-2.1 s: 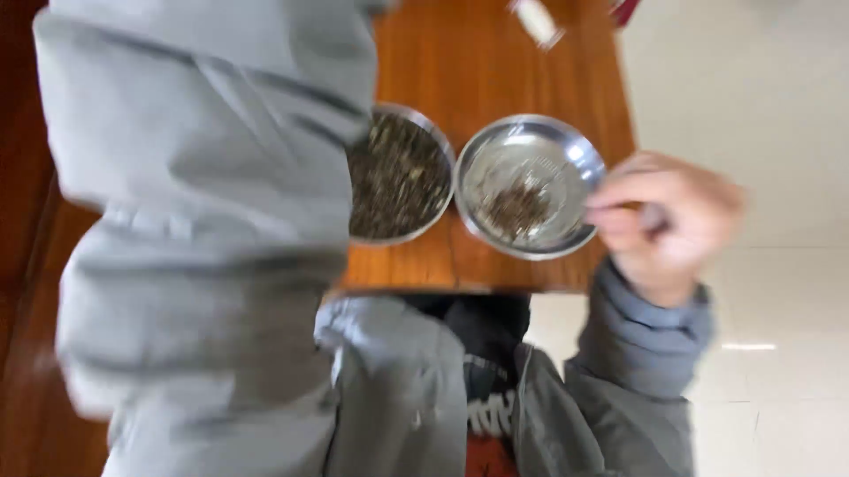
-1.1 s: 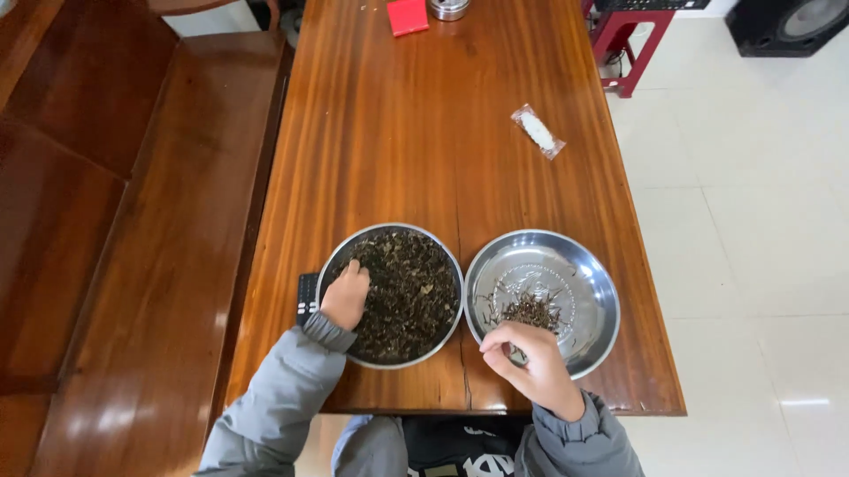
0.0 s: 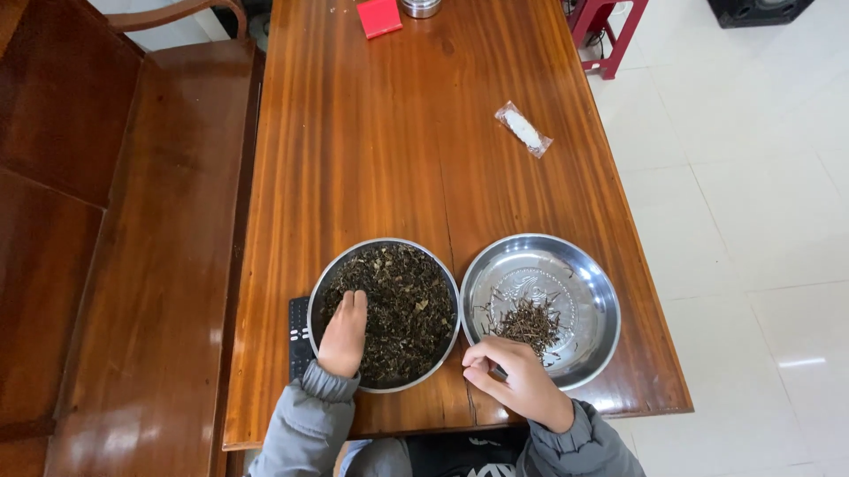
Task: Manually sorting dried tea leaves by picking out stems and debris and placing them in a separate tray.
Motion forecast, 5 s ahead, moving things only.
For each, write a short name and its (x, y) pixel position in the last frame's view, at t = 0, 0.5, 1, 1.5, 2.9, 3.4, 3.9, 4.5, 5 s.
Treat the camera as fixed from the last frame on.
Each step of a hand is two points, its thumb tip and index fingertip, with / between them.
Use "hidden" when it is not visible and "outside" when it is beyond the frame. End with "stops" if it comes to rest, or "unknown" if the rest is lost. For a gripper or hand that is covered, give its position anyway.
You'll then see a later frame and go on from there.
dried tea stem: hidden (415, 319) (443, 341) (523, 321) hidden hidden hidden hidden hidden
dried tea stem: hidden hidden hidden hidden hidden hidden hidden (452, 320) (477, 337)
left hand: (348, 321)/(363, 311) (408, 332)/(412, 317) (436, 344)/(439, 344) (397, 347)/(370, 307) (374, 267)/(371, 265) (376, 276)/(368, 273) (360, 292)/(370, 279) (444, 334)/(454, 321) (468, 344)/(477, 341)
right hand: (465, 371)/(468, 373) (447, 360)/(452, 356) (442, 349)/(448, 344) (520, 327)/(523, 316) (508, 331)/(511, 321) (508, 335)/(511, 327) (507, 339)/(510, 331) (483, 346)/(488, 343) (472, 346)/(484, 353)

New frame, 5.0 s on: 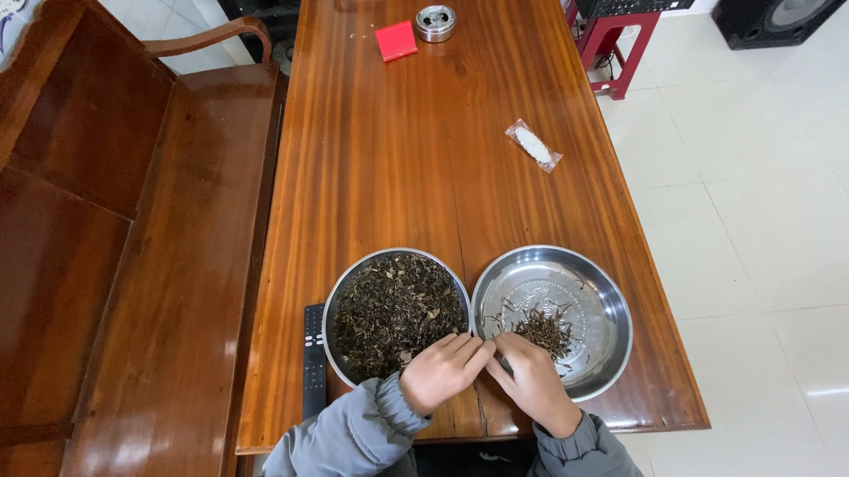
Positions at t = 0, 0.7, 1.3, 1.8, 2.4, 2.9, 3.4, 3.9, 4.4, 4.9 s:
dried tea stem: (490, 343) (537, 331) hidden hidden hidden hidden hidden hidden hidden hidden
left hand: (481, 350)/(489, 347) (402, 328)/(387, 297) (392, 309)/(383, 302) (391, 293)/(380, 286) (392, 328)/(384, 316) (393, 327)/(388, 318) (387, 320)/(389, 322) (396, 326)/(392, 325) (400, 326)/(394, 331) (414, 337)/(414, 334)
right hand: (484, 353)/(496, 360) (534, 338)/(542, 337) (529, 340)/(535, 336) (526, 344)/(533, 340) (519, 339)/(525, 339) (514, 340)/(519, 339) (514, 345)/(519, 338) (499, 349)/(504, 346) (491, 350)/(497, 352) (487, 351)/(495, 353)

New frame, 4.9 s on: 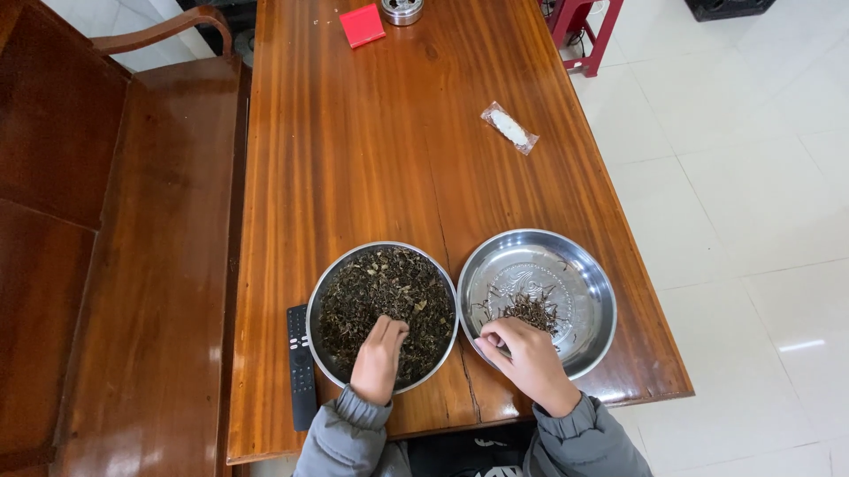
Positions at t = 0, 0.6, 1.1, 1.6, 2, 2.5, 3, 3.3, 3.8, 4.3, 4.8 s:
dried tea stem: (405, 329) (456, 340) (496, 333) (521, 325) (531, 323) hidden hidden hidden hidden hidden hidden
dried tea stem: hidden hidden hidden hidden hidden hidden hidden hidden hidden (381, 326) (455, 350)
left hand: (404, 333)/(405, 329) (451, 349)/(454, 343) (491, 350)/(494, 339) (507, 341)/(517, 330) (446, 326)/(440, 316) (372, 348)/(376, 332) (378, 340)/(377, 322) (370, 338)/(377, 331) (386, 335)/(374, 336) (380, 325)/(379, 325) (450, 355)/(452, 353)
right hand: (479, 342)/(487, 343) (459, 352)/(458, 341) (493, 344)/(496, 338) (519, 336)/(520, 329) (531, 329)/(534, 323) (507, 328)/(511, 322) (493, 332)/(497, 325) (491, 335)/(495, 326) (496, 330)/(500, 328) (497, 333)/(501, 332) (456, 358)/(454, 348)

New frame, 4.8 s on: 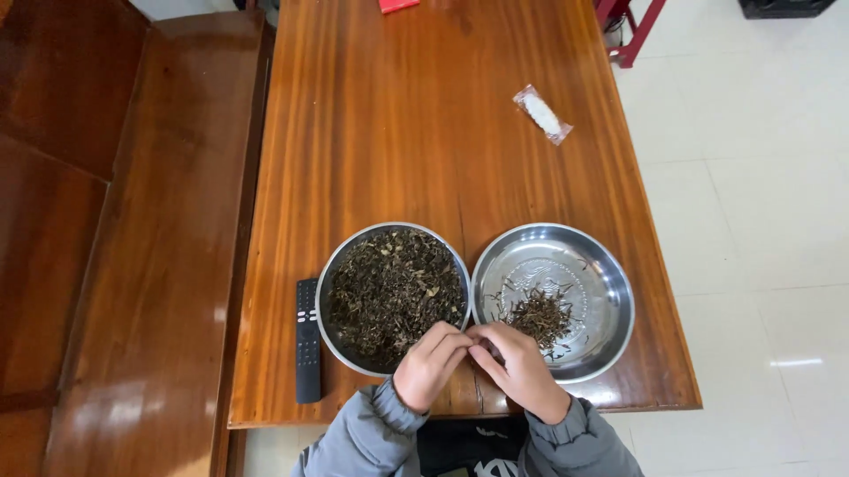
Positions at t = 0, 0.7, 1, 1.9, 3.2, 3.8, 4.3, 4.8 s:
dried tea stem: hidden hidden hidden hidden (477, 326) (517, 328) (542, 316) hidden
left hand: (465, 344)/(468, 342) (460, 353)/(468, 343) (460, 342)/(468, 336) (393, 324)/(389, 320) (474, 332)/(473, 334) (513, 334)/(509, 333) (538, 319)/(536, 301) (437, 314)/(433, 324)
right hand: (471, 347)/(469, 337) (473, 346)/(470, 341) (487, 345)/(490, 346) (540, 315)/(543, 308) (478, 334)/(479, 328) (522, 335)/(521, 333) (546, 325)/(549, 317) (538, 319)/(543, 318)

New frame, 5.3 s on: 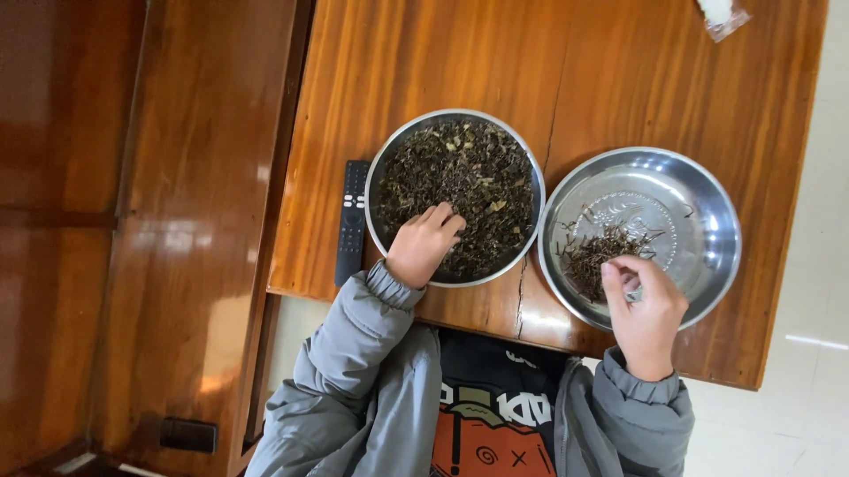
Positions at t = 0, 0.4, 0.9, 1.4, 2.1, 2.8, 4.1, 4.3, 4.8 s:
dried tea stem: hidden hidden hidden hidden (542, 264) (594, 265) hidden hidden hidden
left hand: (458, 236)/(457, 228) (455, 236)/(454, 231) (453, 232)/(458, 230) (442, 229)/(455, 231) (521, 264)/(533, 263) (522, 243)/(522, 214) (456, 199)/(465, 169) (452, 210)/(472, 168) (433, 199)/(462, 169)
right hand: (607, 262)/(613, 264) (603, 263)/(610, 263) (600, 269)/(606, 261) (596, 272)/(601, 267) (547, 277)/(553, 269) (594, 270)/(592, 267) (614, 267)/(617, 259) stops

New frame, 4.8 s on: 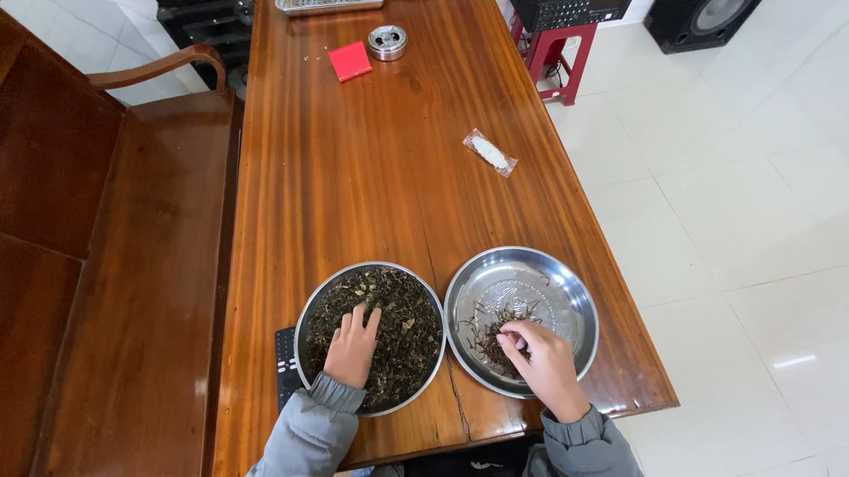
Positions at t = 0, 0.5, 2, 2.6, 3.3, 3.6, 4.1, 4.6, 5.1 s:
left hand: (361, 340)/(376, 308) (364, 332)/(374, 313) (357, 305)/(357, 300) (359, 328)/(356, 320) (359, 335)/(346, 332) (359, 334)/(348, 336) (370, 360)/(363, 354) (363, 372)/(368, 361) (369, 358)/(370, 355)
right hand: (500, 340)/(502, 332) (499, 340)/(500, 332) (495, 340)/(499, 336) (495, 340)/(498, 335) (490, 341)/(493, 336) (489, 342)/(491, 337) (486, 342)/(488, 338) stops

